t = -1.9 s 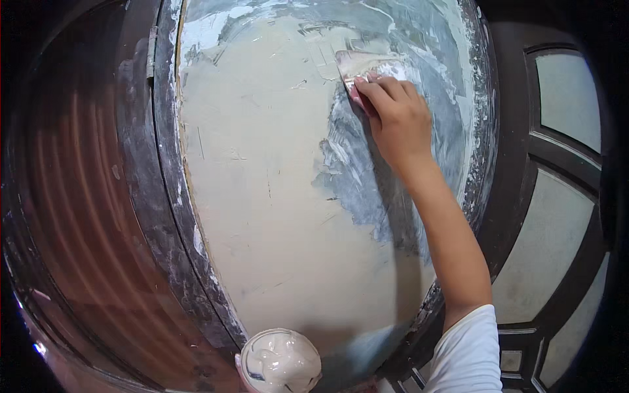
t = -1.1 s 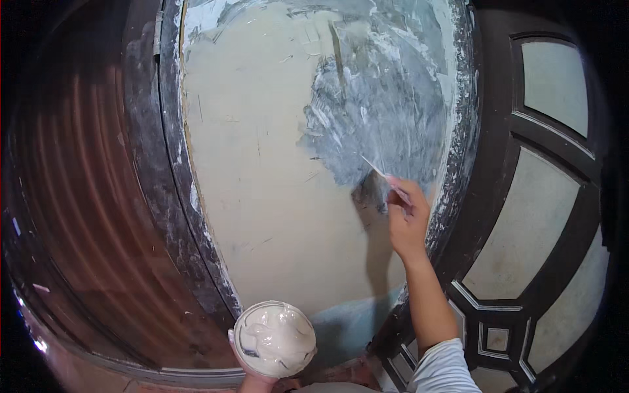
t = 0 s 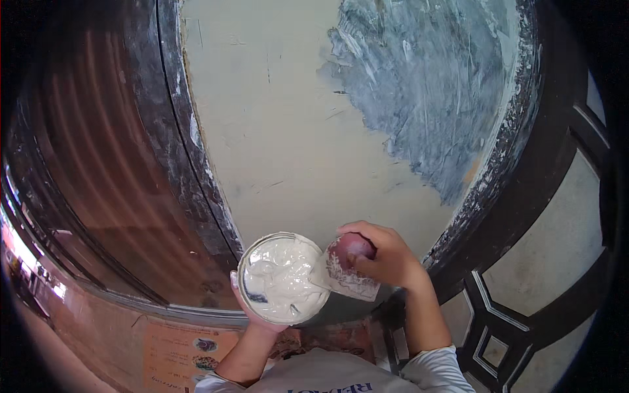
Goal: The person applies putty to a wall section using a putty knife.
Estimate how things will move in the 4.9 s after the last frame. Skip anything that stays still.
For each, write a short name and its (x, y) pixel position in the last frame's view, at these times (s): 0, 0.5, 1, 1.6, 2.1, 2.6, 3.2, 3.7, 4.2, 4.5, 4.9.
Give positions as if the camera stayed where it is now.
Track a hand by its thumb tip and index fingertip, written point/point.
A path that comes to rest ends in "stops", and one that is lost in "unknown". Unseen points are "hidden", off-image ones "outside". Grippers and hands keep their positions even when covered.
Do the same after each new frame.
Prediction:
red putty knife: (347, 267) (368, 254) (401, 253) (425, 221) (421, 220) (419, 227) (421, 233) (398, 274) (399, 236) (389, 272) (413, 235)
round tub of putty: (284, 279) (309, 285) (332, 290) (330, 290) (327, 289) (315, 288) (309, 291) (318, 296) (332, 300) (331, 304) (323, 310)
right hand: (359, 255)/(349, 226) (384, 257)/(380, 242) (412, 259)/(413, 253) (439, 225)/(433, 227) (434, 223)/(430, 224) (431, 229)/(426, 231) (432, 236)/(429, 235) (404, 273)/(400, 275) (403, 240)/(410, 235) (391, 273)/(395, 272) (417, 238)/(426, 234)

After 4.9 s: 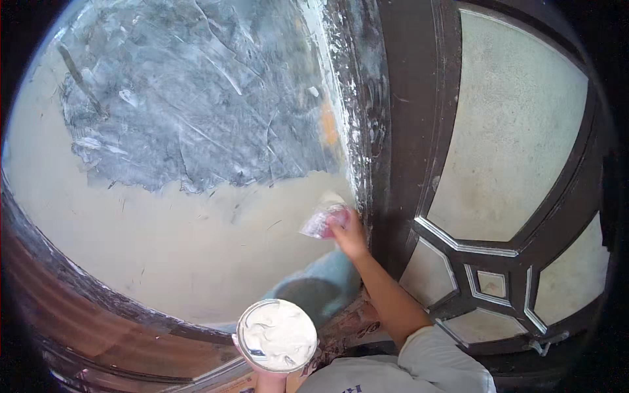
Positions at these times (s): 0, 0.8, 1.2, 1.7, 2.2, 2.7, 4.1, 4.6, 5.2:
red putty knife: (326, 218) (344, 260) (265, 238) (304, 237) (330, 262) (315, 242) (309, 270) (211, 295) (216, 298)
round tub of putty: (276, 336) (278, 338) (280, 340) (267, 340) (248, 348) (245, 352) hidden (229, 375) (212, 384)
right hand: (331, 220)/(341, 208) (348, 261)/(350, 258) (283, 239)/(293, 224) (308, 240)/(318, 228) (332, 267)/(338, 264) (314, 240)/(324, 231) (309, 274)/(317, 263) (221, 290)/(223, 287) (224, 300)/(226, 292)

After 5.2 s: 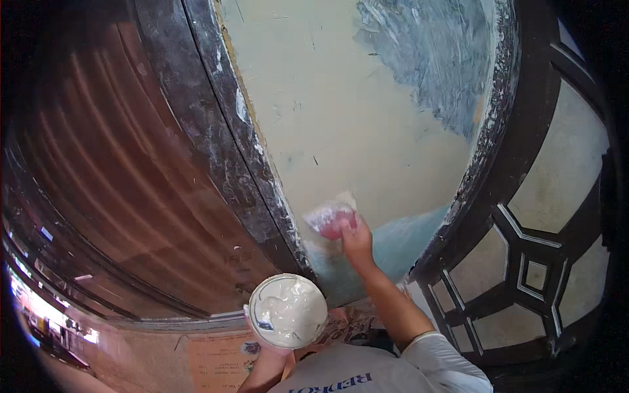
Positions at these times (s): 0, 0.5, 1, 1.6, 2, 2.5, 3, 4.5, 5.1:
red putty knife: (332, 217) (313, 177) (348, 224) (371, 253) (360, 278) (376, 240) (420, 198) (440, 171) (439, 160)
round tub of putty: (288, 311) (280, 313) (273, 314) (279, 308) (306, 287) (338, 279) (349, 263) hidden hidden
right hand: (344, 220)/(345, 213) (327, 190)/(326, 181) (361, 227)/(358, 220) (381, 257)/(376, 254) (369, 260)/(355, 257) (385, 228)/(374, 229) (429, 200)/(421, 193) (450, 198)/(450, 192) (456, 173)/(454, 166)

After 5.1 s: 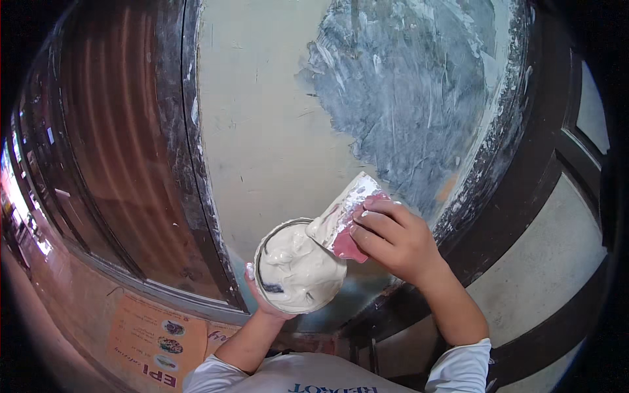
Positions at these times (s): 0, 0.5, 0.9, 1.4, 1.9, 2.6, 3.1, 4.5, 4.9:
red putty knife: (348, 218) (341, 198) (369, 57) (390, 22) (368, 21) (374, 7) outside outside outside
round tub of putty: hidden (293, 262) (244, 250) (226, 251) (228, 253) (231, 255) (232, 255) (227, 257) (233, 259)
right hand: (367, 239)/(360, 230) (362, 215)/(362, 199) (380, 52)/(399, 44) (389, 7)/(416, 4) (370, 4)/outside outside outside outside outside

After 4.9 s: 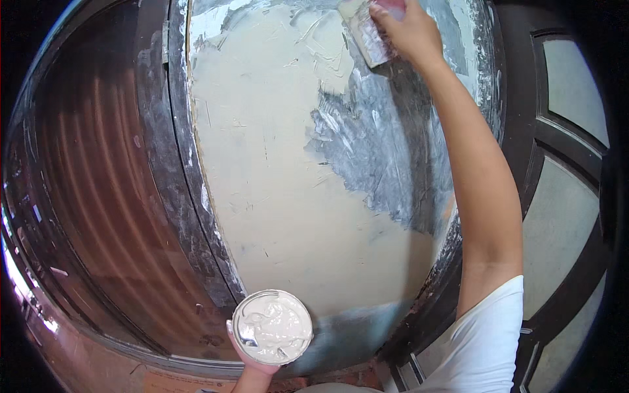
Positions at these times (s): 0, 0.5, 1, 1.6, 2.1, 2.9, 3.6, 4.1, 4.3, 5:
red putty knife: (371, 29) (332, 26) (347, 36) (364, 41) (378, 37) (356, 64) (348, 70) (364, 62) (357, 72) (363, 75)
round tub of putty: (272, 327) (270, 327) (271, 327) (274, 330) (279, 334) (289, 341) (289, 346) (281, 348) (280, 347) (276, 347)
right hand: (365, 11)/(386, 9) (330, 2)/(354, 3) (347, 10)/(365, 7) (366, 22)/(389, 21) (375, 18)/(395, 23) (363, 32)/(381, 29) (354, 37)/(373, 31) (360, 45)/(378, 42) (353, 52)/(374, 48) (357, 60)/(377, 58)

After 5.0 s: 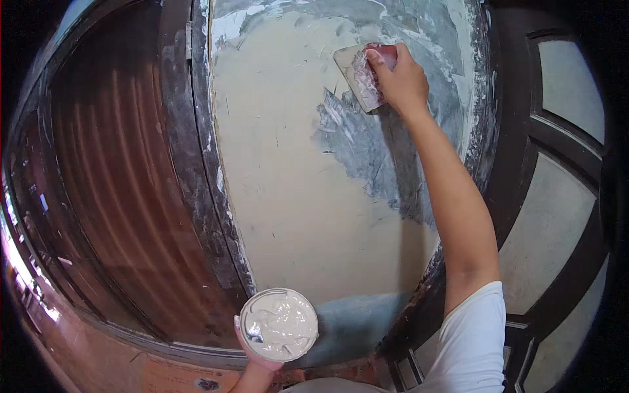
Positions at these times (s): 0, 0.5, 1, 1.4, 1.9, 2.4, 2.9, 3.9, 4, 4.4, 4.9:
red putty knife: (366, 75) (354, 91) (359, 85) (361, 89) (352, 109) (357, 100) (359, 107) (357, 207) (364, 164) (376, 63) (365, 32)
round tub of putty: (278, 325) (280, 327) (281, 329) (281, 330) (279, 331) (279, 332) (279, 333) (292, 336) (286, 335) (277, 332) (273, 320)
left hand: (233, 318)/(266, 299) (234, 321)/(267, 302) (235, 323)/(269, 303) (236, 325)/(270, 305) (234, 326)/(268, 307) (233, 327)/(267, 306) (235, 327)/(269, 307) (246, 329)/(279, 309) (243, 330)/(276, 310) (232, 328)/(264, 307) (230, 314)/(263, 295)
right hand: (359, 61)/(378, 59) (363, 62)/(382, 62) (355, 68)/(374, 65) (358, 74)/(374, 69) (357, 83)/(376, 77) (358, 80)/(378, 81) (355, 94)/(374, 91) (362, 189)/(376, 186) (369, 148)/(385, 146) (378, 43)/(395, 44) (361, 10)/(385, 13)

